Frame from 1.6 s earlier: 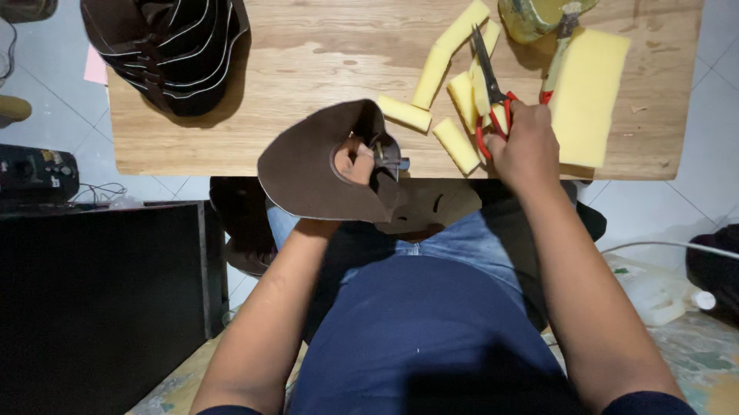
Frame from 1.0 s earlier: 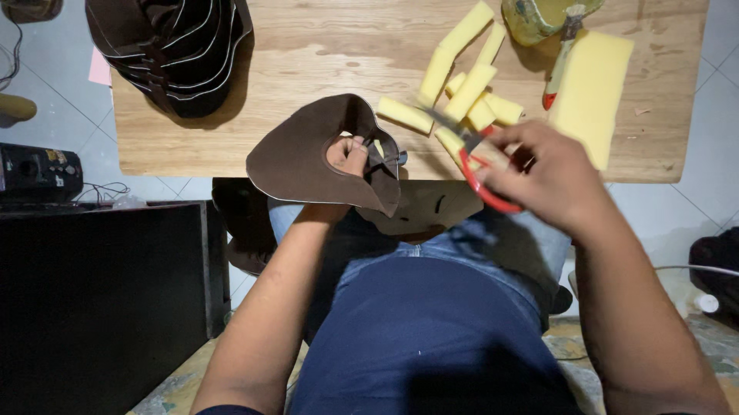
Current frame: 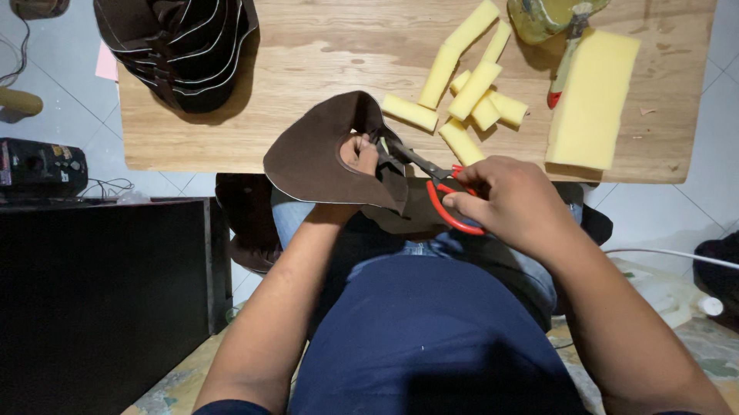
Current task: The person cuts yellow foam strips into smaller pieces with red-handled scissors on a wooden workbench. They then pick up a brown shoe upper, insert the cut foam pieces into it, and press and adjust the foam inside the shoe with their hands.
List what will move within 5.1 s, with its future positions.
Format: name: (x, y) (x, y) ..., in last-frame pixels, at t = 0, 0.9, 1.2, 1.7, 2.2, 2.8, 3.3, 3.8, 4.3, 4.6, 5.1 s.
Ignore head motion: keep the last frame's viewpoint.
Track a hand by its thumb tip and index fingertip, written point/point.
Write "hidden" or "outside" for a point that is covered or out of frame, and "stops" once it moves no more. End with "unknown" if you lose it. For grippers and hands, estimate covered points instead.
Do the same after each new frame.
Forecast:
red-handled scissors: (439, 175) (441, 177) (438, 181) (438, 184) (439, 183) (442, 181) (433, 177) (435, 187) (474, 189) (496, 88) (496, 96)
brown shoe upper: (330, 152) (334, 160) (335, 166) (332, 163) (331, 159) (331, 148) (330, 150) (360, 182) (325, 125) (301, 176) (432, 189)
left hand: (372, 139)/(372, 148) (377, 147)/(376, 152) (378, 152)/(378, 151) (378, 148)/(376, 159) (378, 150)/(374, 159) (374, 143)/(372, 154) (373, 147)/(369, 149) (373, 150)/(375, 139) (355, 156)/(356, 161) (382, 167)/(391, 149) (387, 160)/(390, 137)
right hand: (451, 204)/(463, 183) (454, 202)/(469, 185) (451, 207)/(468, 192) (454, 212)/(469, 194) (455, 211)/(470, 193) (454, 207)/(470, 192) (450, 199)/(457, 191) (457, 195)/(451, 197) (489, 192)/(489, 185) (496, 114)/(515, 102) (406, 186)/(406, 158)

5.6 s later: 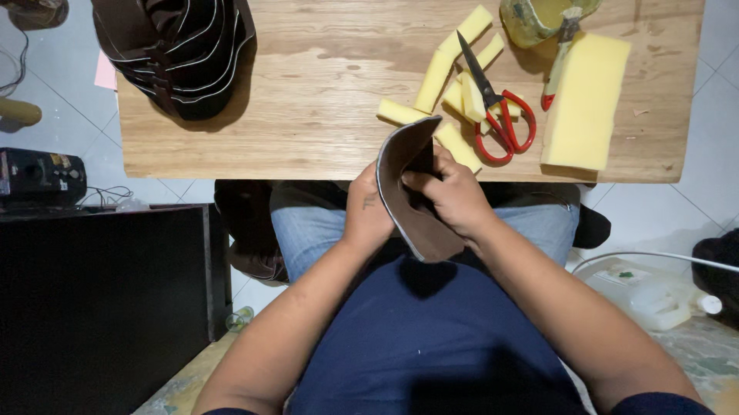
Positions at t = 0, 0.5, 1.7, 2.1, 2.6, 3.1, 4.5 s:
brown shoe upper: (413, 190) (376, 227) (353, 222) (347, 212) (371, 233) (420, 154) (439, 126)
left hand: (407, 183)/(408, 161) (386, 179)/(397, 168) (376, 161)/(392, 152) (380, 156)/(391, 149) (399, 159)/(402, 150) (390, 161)/(387, 140) (384, 148)/(376, 140)
right hand: (408, 181)/(406, 165) (411, 186)/(412, 173) (399, 184)/(415, 172) (405, 180)/(414, 178) (409, 176)/(416, 170) (427, 156)/(423, 146) (441, 134)/(437, 130)

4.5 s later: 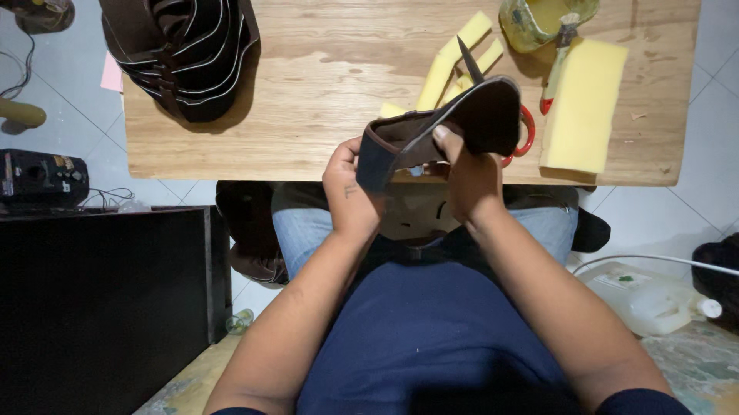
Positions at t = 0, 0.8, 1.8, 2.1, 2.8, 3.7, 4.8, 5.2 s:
brown shoe upper: (439, 129) (416, 161) (405, 135) (399, 257) (403, 225) (440, 203) (69, 20) outside
left hand: (385, 151)/(378, 142) (387, 160)/(384, 149) (400, 188)/(396, 164) (392, 203)/(392, 162) (355, 149)/(374, 147) (421, 195)/(424, 180) (110, 62)/(86, 44) (142, 19)/(120, 17)
right hand: (441, 137)/(437, 133) (412, 178)/(411, 165) (422, 163)/(422, 160) (415, 189)/(422, 182) (440, 158)/(445, 141) (440, 180)/(443, 167) (457, 212)/(460, 190) (450, 217)/(451, 198)

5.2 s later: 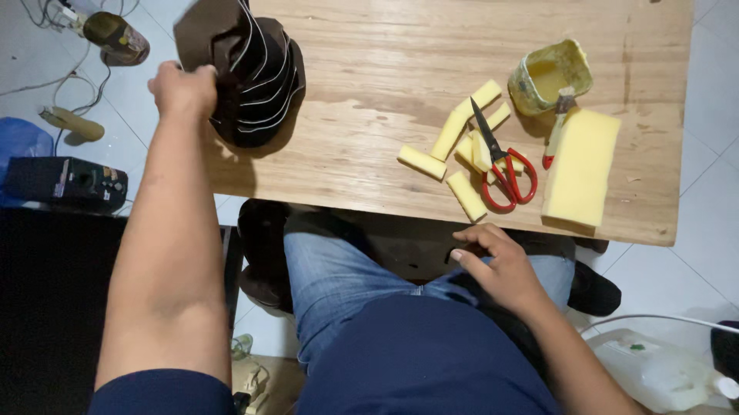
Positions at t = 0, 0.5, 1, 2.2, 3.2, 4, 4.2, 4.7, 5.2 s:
red-handled scissors: (498, 156) (498, 156) (498, 156) (498, 156) (491, 201) (421, 212) (419, 211) (414, 215) (439, 259)
brown shoe upper: hidden outside outside (398, 141) (413, 212) (423, 251) (422, 249) (423, 248) (382, 198)
left hand: (212, 63)/(194, 60) (240, 16)/outside outside (380, 189)/(391, 181) (390, 177)/(354, 163) (401, 191)/(367, 185) (401, 190)/(365, 186) (398, 190)/(364, 190) (393, 190)/(347, 174)
right hand: (456, 256)/(458, 238) (453, 251)/(454, 240) (464, 264)/(464, 258) (467, 183)/(466, 161) (486, 218)/(493, 200) (437, 273)/(428, 244) (437, 272)/(425, 247) (440, 269)/(427, 256) (437, 274)/(432, 268)

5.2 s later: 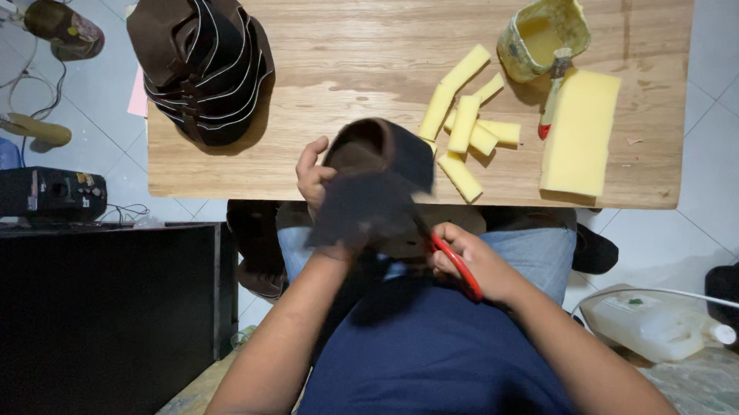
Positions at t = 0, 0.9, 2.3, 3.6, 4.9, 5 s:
red-handled scissors: (436, 242) (417, 211) (400, 203) (523, 130) stops
brown shoe upper: (372, 184) (420, 251) (425, 223) (386, 266) (401, 253) (407, 251)
left hand: (382, 177)/(331, 165) (384, 184)/(350, 192) (371, 177)/(353, 174) (410, 220)/(410, 207) stops
right hand: (435, 257)/(430, 250) (442, 271)/(426, 252) (439, 278)/(436, 254) (444, 206)/(435, 182) (425, 204)/(435, 192) (423, 196)/(432, 187)

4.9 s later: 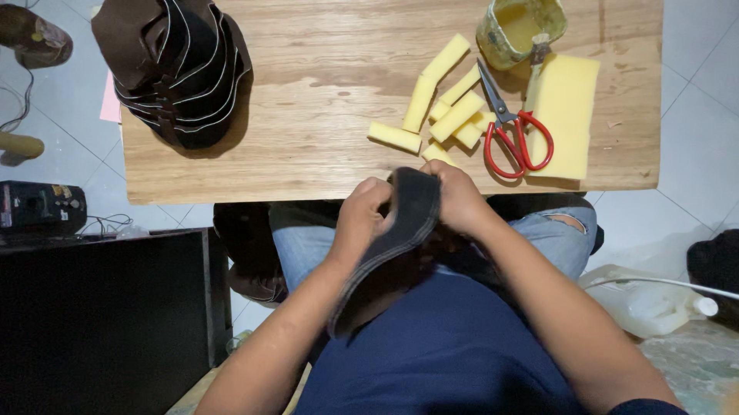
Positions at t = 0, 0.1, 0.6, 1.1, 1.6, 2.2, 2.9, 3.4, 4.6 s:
brown shoe upper: (393, 248) (398, 245) (325, 202) (334, 205) (338, 205) (339, 196) (350, 212) (368, 214) (354, 216)
short yellow foam strip: (456, 116) (456, 116) (459, 112) (397, 152) (380, 167) (380, 163) (389, 188) hidden (365, 158)
left hand: (400, 214)/(398, 198) (400, 208)/(394, 199) (365, 172)/(355, 150) (367, 179)/(366, 156) (382, 190)/(373, 165) (375, 178)/(370, 159) (382, 185)/(387, 159) (393, 193)/(369, 182) (374, 183)/(367, 158)
right hand: (414, 197)/(423, 185) (411, 190)/(420, 180) (444, 118)/(470, 144) (405, 164)/(415, 148) (383, 176)/(392, 168) (380, 173)/(392, 168) (388, 169)/(398, 172) (398, 177)/(404, 147) (374, 169)/(378, 158)

